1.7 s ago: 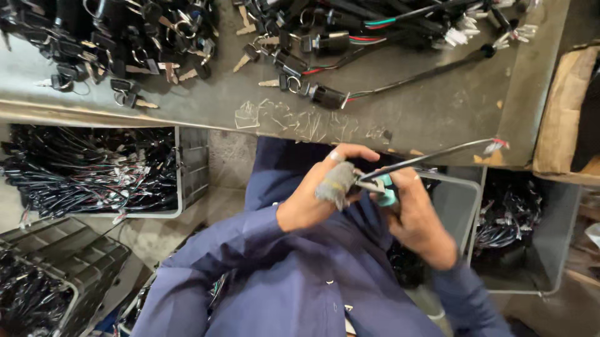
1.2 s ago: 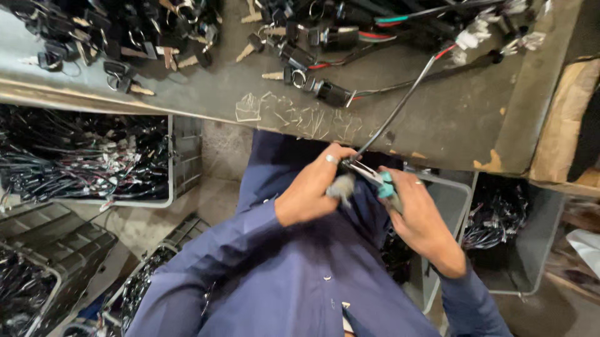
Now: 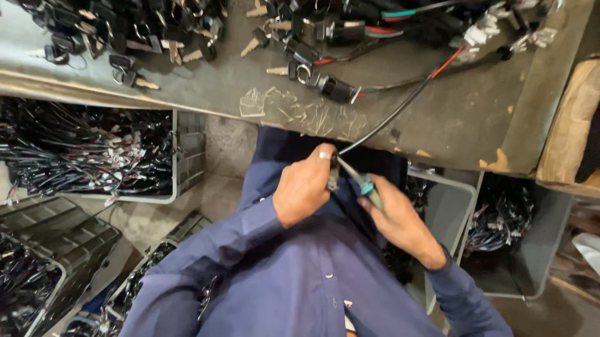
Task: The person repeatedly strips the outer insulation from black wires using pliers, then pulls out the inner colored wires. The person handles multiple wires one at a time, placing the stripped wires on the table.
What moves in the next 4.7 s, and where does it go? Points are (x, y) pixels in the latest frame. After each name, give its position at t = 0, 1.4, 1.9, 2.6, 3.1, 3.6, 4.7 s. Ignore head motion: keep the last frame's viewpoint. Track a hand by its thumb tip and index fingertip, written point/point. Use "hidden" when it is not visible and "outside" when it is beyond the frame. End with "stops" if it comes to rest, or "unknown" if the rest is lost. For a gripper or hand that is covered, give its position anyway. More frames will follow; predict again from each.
teal-handled pliers: (367, 188) (371, 185) (416, 122) (415, 102) (381, 124) (436, 67) (436, 67)
ignition switch with black cable: (377, 129) (389, 129) outside hidden hidden hidden hidden
ignition switch with black cable: (398, 84) (398, 84) (398, 84) (398, 84) (415, 70) (438, 165) (434, 147)
pile of ignition switches with keys: (127, 26) (127, 26) (127, 26) outside outside stops
left hand: (328, 174)/(331, 151) (332, 191)/(343, 146) (306, 110)/(333, 67) outside (332, 101)/(363, 69) (370, 192)/(379, 180) (368, 186)/(379, 172)
right hand: (362, 200)/(366, 180) (363, 190)/(368, 177) (422, 150)/(430, 116) (419, 122)/(428, 92) (404, 133)/(399, 107) (590, 107)/(567, 114) (391, 176)/(384, 164)

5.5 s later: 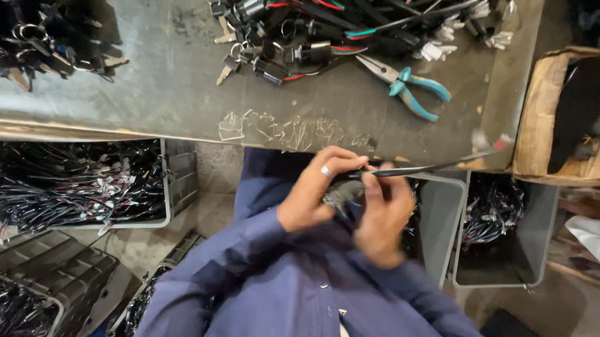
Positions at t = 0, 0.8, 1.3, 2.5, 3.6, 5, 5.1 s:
teal-handled pliers: (401, 82) (401, 82) (401, 82) (364, 184) (352, 189) (408, 94) (415, 88)
ignition switch with black cable: (403, 171) (404, 153) (369, 114) (352, 125) (352, 142) (78, 23) (78, 23)
left hand: (348, 192)/(359, 161) (361, 195)/(367, 170) (346, 165)/(337, 148) (332, 188)/(337, 159) (308, 190)/(307, 167) outside (261, 16)/outside
right hand: (365, 168)/(365, 163) (366, 199)/(363, 183) (402, 107)/(429, 92) (375, 195)/(365, 167) (351, 200)/(354, 187) (412, 137)/(415, 120) (381, 151)/(376, 132)

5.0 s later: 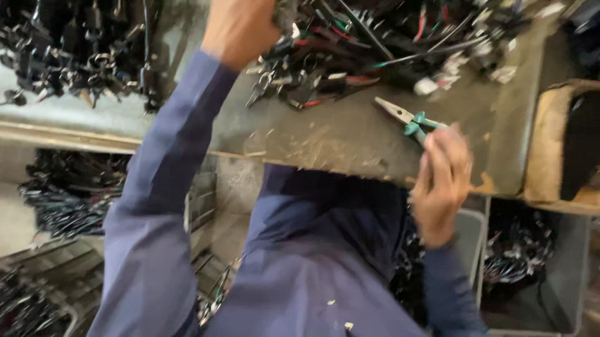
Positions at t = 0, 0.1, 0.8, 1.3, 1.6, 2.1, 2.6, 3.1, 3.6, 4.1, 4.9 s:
teal-handled pliers: (414, 124) (420, 118) (420, 118) (420, 118) (420, 118) (420, 118) (420, 118) (420, 118) (420, 118) (368, 225) (367, 205)
ignition switch with black cable: hidden (282, 17) (402, 204) (397, 196) (411, 190) (403, 200) (404, 187) (380, 167) (400, 172) (372, 161) (354, 153)
left hand: (275, 22)/outside (287, 55)/(292, 20) (370, 235)/(382, 215) (355, 219)/(361, 205) (358, 214)/(363, 199) (356, 211)/(361, 184) (360, 211)/(351, 181) (352, 203)/(353, 182) (365, 190)/(361, 174) (344, 189)/(345, 174) (335, 208)/(336, 183)
right hand: (418, 161)/(420, 146) (388, 170)/(383, 154) (476, 158)/(466, 177) (485, 180)/(449, 185) (385, 203)/(372, 188) (369, 208)/(381, 193) (371, 206)/(381, 182) (351, 224)/(351, 199) (387, 193)/(384, 182) (364, 241)/(369, 217) (379, 221)/(369, 191)

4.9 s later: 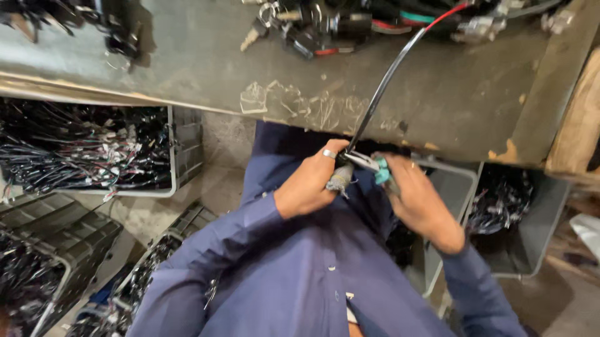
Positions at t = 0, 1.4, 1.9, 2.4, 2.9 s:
teal-handled pliers: (382, 171) (358, 175) (430, 150) (480, 75) (480, 75)
ignition switch with black cable: (370, 110) (366, 110) outside outside outside
left hand: (345, 173)/(348, 145) (320, 170)/(323, 145) (157, 72)/(117, 12) unknown
right hand: (389, 187)/(383, 155) (356, 187)/(357, 168) (411, 151)/(427, 136) (441, 126)/(447, 108) (417, 71)/(395, 66)

